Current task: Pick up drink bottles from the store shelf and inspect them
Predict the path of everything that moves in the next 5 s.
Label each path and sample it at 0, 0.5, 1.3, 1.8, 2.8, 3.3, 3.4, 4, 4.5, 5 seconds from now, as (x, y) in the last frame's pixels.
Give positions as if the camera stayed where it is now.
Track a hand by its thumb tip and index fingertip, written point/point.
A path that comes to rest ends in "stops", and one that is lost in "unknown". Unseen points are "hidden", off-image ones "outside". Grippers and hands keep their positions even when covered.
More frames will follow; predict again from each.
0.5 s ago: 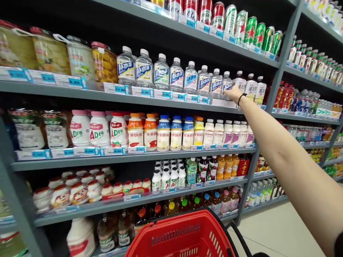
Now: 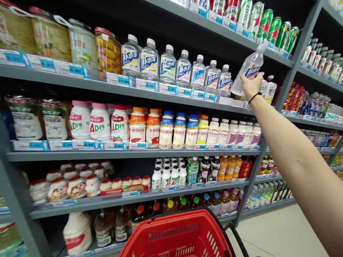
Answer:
clear pale pink drink bottle with white cap: (249, 69) (223, 170) (183, 233) (180, 235) (183, 236) (181, 237) (180, 234) (177, 236) (178, 236) (182, 227)
right hand: (242, 78)/(250, 75) (224, 175)/(222, 160) outside/(184, 237) outside/(180, 252) outside/(183, 252) outside/(181, 253) outside/(181, 253) outside/(191, 237) outside/(194, 231) (198, 228)/(187, 251)

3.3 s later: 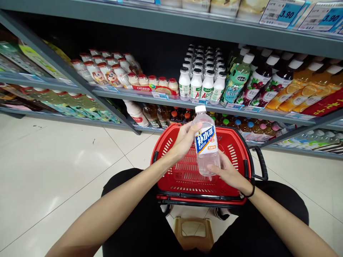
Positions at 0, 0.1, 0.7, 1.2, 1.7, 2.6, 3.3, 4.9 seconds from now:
clear pale pink drink bottle with white cap: (206, 142) (204, 140) (201, 140) (202, 140) (209, 135) (195, 152) (190, 148) (181, 148)
left hand: (203, 122)/(202, 132) (198, 119)/(201, 128) (181, 106)/(203, 115) (182, 108)/(203, 116) (192, 112)/(206, 108) (196, 157)/(196, 147) (192, 148)/(191, 143) (182, 145)/(182, 144)
right hand: (207, 165)/(204, 152) (212, 162)/(203, 152) (205, 165)/(215, 145) (208, 162)/(221, 143) (225, 142)/(209, 152) (219, 166)/(217, 164) (218, 164)/(216, 166) unknown

